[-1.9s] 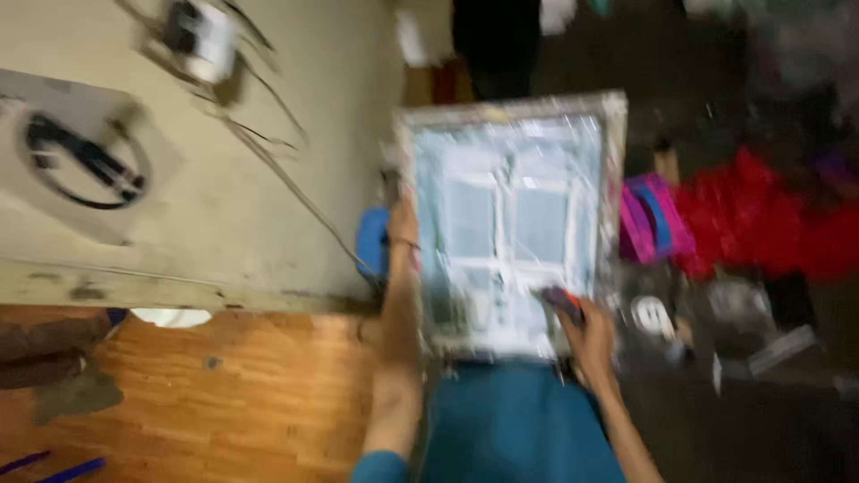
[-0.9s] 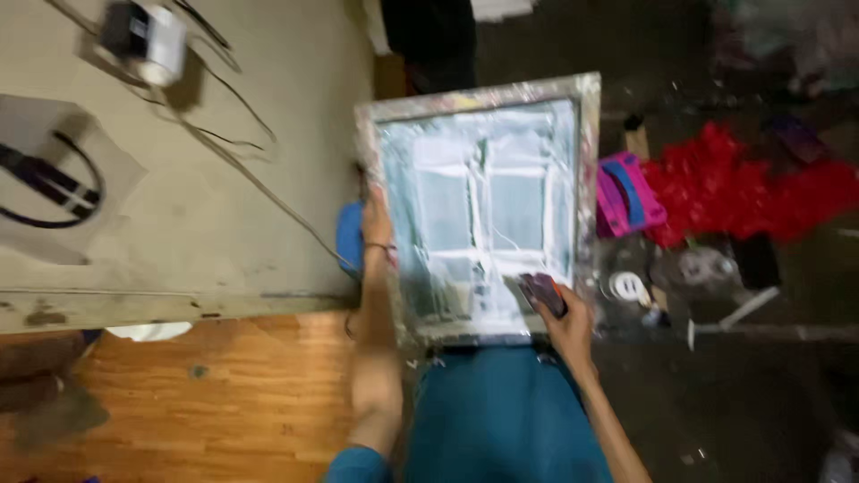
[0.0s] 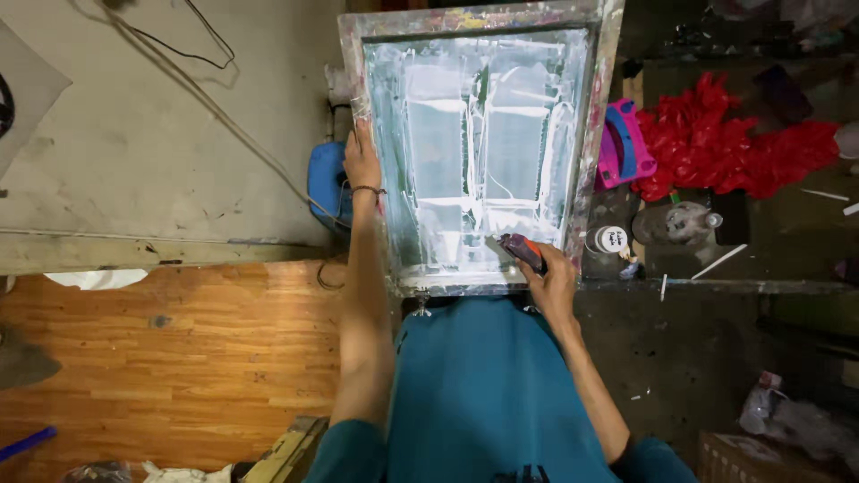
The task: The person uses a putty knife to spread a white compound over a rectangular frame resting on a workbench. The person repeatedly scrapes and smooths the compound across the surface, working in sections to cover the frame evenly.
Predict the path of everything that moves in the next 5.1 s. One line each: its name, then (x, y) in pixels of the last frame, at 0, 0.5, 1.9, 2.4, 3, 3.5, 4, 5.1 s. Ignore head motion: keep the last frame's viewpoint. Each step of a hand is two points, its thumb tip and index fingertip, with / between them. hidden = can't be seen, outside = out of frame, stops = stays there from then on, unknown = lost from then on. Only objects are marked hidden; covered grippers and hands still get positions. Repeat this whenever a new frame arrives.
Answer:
paint-stained screen printing frame: (479, 154) (481, 160) (479, 173) (480, 175) (470, 167) (465, 153) stops
dark squeegee with red stripe: (525, 252) (514, 257) (520, 240) (526, 230) (521, 233) (523, 230) (531, 235) (544, 255)
left hand: (360, 120)/(363, 124) (366, 121)/(374, 127) (365, 118)/(376, 127) (363, 119)/(372, 124) (359, 139)/(360, 131) (360, 122)/(366, 126) (352, 122)/(364, 126) (361, 125)/(371, 133)
right hand: (516, 262)/(524, 247) (509, 268)/(516, 251) (521, 259)/(514, 232) (523, 248)/(526, 221) (528, 239)/(520, 222) (526, 226)/(525, 220) (535, 242)/(534, 224) (521, 263)/(543, 251)

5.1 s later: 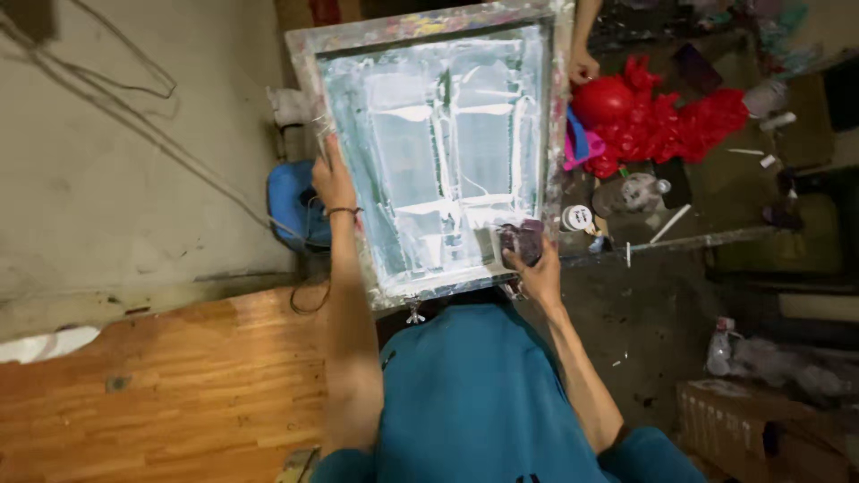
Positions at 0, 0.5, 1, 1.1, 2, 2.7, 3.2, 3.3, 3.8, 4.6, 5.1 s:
dark squeegee with red stripe: (523, 241) (507, 238) (495, 222) (494, 223) (471, 114) (450, 204) (402, 135) (398, 106) (405, 129) (466, 239) (503, 245)
left hand: (328, 138)/(336, 146) (328, 138)/(333, 137) (329, 133)/(333, 138) (329, 134)/(332, 137) (341, 150)/(348, 178) (338, 135)/(350, 162) (339, 142)/(351, 155) (341, 142)/(351, 156) (347, 145)/(360, 169) (340, 136)/(346, 146) (325, 141)/(327, 140)
right hand: (503, 252)/(522, 238) (500, 252)/(517, 234) (500, 234)/(500, 218) (498, 232)/(496, 219) (470, 111)/(463, 107) (452, 210)/(447, 202) (411, 137)/(396, 131) (402, 112)/(394, 104) (402, 129)/(402, 127) (470, 253)/(465, 235) (502, 258)/(504, 241)

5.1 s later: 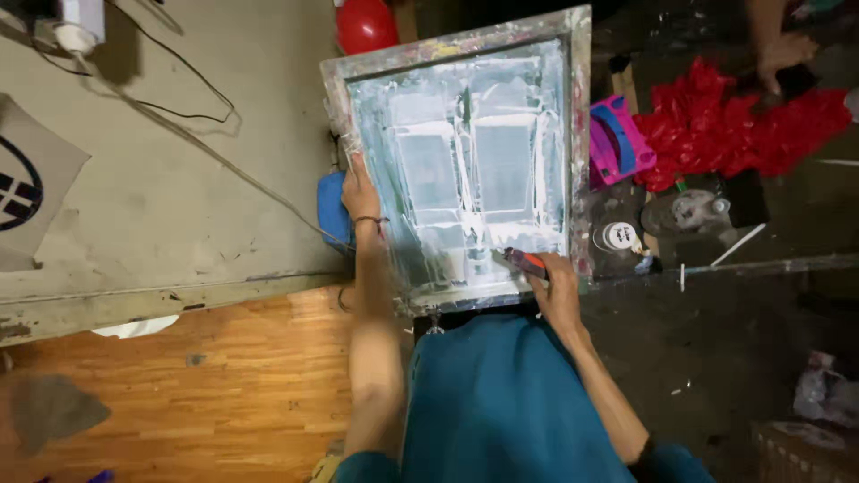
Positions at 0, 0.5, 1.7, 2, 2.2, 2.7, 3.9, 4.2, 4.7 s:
left hand: (354, 158)/(360, 155) (353, 150)/(355, 154) (360, 159)/(370, 171) (361, 156)/(366, 158) (359, 155)/(365, 153) (358, 154)/(370, 162) (357, 153)/(367, 155) stops

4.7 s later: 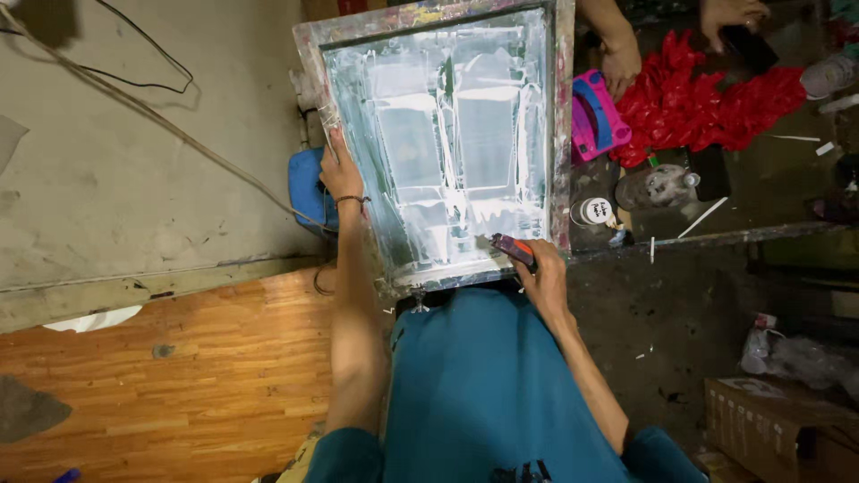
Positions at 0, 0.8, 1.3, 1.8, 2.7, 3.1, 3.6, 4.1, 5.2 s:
dark squeegee with red stripe: (515, 250) (516, 250) (517, 250) (515, 248) (514, 250) (513, 254) (507, 267) (505, 252) (541, 233)
right hand: (513, 262)/(518, 247) (514, 261)/(519, 248) (513, 261)/(519, 246) (513, 262)/(518, 245) (512, 261)/(516, 246) (510, 267)/(514, 251) (506, 280)/(508, 261) (505, 264)/(506, 245) (530, 241)/(543, 236)

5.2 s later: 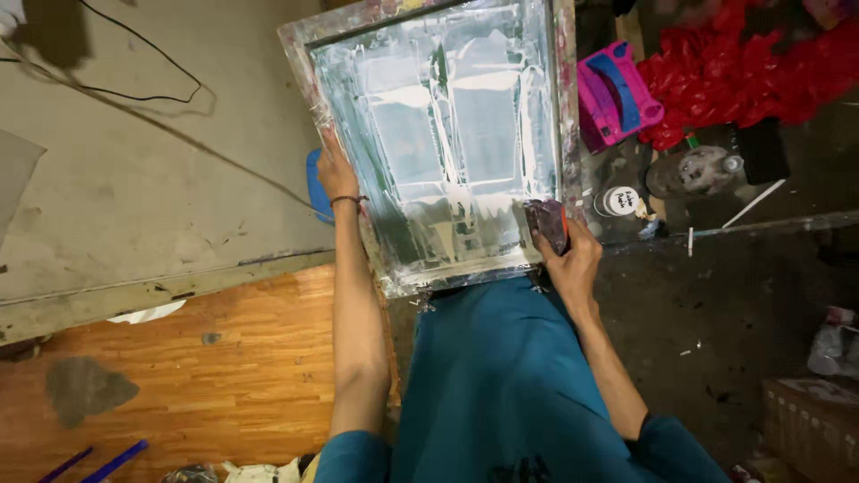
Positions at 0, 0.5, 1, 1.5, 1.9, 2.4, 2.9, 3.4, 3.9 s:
dark squeegee with red stripe: (549, 225) (540, 222) (542, 224) (541, 223) (543, 224) (544, 225) (538, 221) (496, 181) (483, 76)
left hand: (325, 131)/(332, 132) (327, 132)/(334, 128) (325, 129)/(333, 129) (328, 129)/(338, 131) (325, 130)/(336, 132) (327, 128)/(340, 131) (326, 128)/(334, 127) (330, 132)/(345, 137) (346, 130)/(363, 145)
right hand: (537, 234)/(552, 229) (528, 233)/(543, 225) (531, 232)/(543, 225) (531, 232)/(543, 225) (531, 232)/(544, 226) (532, 233)/(545, 227) (532, 235)/(541, 223) (495, 179)/(490, 187) (480, 80)/(474, 76)

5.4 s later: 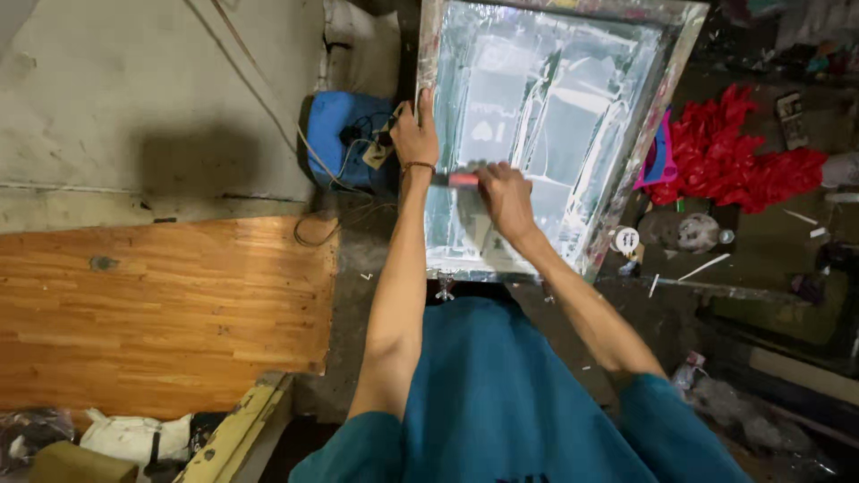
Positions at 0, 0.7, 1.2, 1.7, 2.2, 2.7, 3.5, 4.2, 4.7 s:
paint-stained screen printing frame: (537, 141) (513, 147) (530, 143) (533, 139) (528, 140) (521, 137) (518, 144) (517, 153) (516, 153)
dark squeegee with red stripe: (483, 180) (486, 116) (503, 207) (548, 250) (565, 244) (562, 245) (560, 241) (559, 229) (563, 231)
left hand: (424, 95)/(424, 105) (421, 97)/(419, 117) (417, 92)/(419, 104) (411, 97)/(416, 104) (409, 94)/(410, 102) (410, 89)/(407, 92) (409, 91)/(405, 97) (410, 87)/(409, 83) (411, 85)/(408, 86)
right hand: (486, 182)/(475, 173) (490, 117)/(484, 114) (503, 222)/(498, 199) (544, 263)/(552, 246) (558, 254)/(568, 238) (556, 257)/(566, 241) (554, 251)/(564, 237) (559, 239)/(564, 224) (559, 240)/(564, 227)

